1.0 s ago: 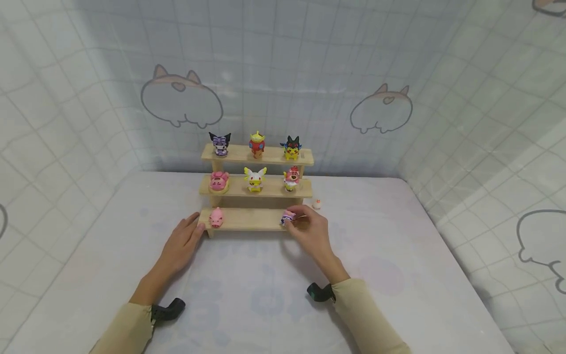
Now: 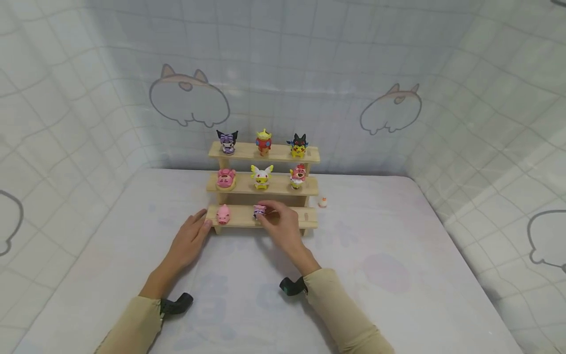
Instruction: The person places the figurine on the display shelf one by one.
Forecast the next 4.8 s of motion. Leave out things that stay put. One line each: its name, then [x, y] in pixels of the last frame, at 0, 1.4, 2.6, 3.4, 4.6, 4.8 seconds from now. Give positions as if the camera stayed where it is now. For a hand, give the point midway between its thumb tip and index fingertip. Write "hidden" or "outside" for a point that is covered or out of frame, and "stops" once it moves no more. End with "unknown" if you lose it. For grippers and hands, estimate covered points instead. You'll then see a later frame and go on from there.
right hand: [249, 210] [267, 212] [313, 201] [320, 196] [316, 206] [317, 207]

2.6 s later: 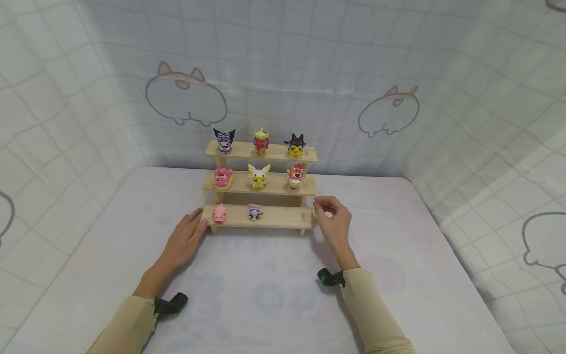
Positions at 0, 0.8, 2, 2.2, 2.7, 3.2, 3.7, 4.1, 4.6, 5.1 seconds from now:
tiny pale pink and white figurine: [320, 203] [320, 203] [322, 205] [322, 207] [318, 208] [299, 214] [294, 213] stops
right hand: [309, 202] [317, 197] [313, 206] [314, 207] [308, 207] [289, 214] [284, 214] [284, 213] [291, 211] [311, 208]

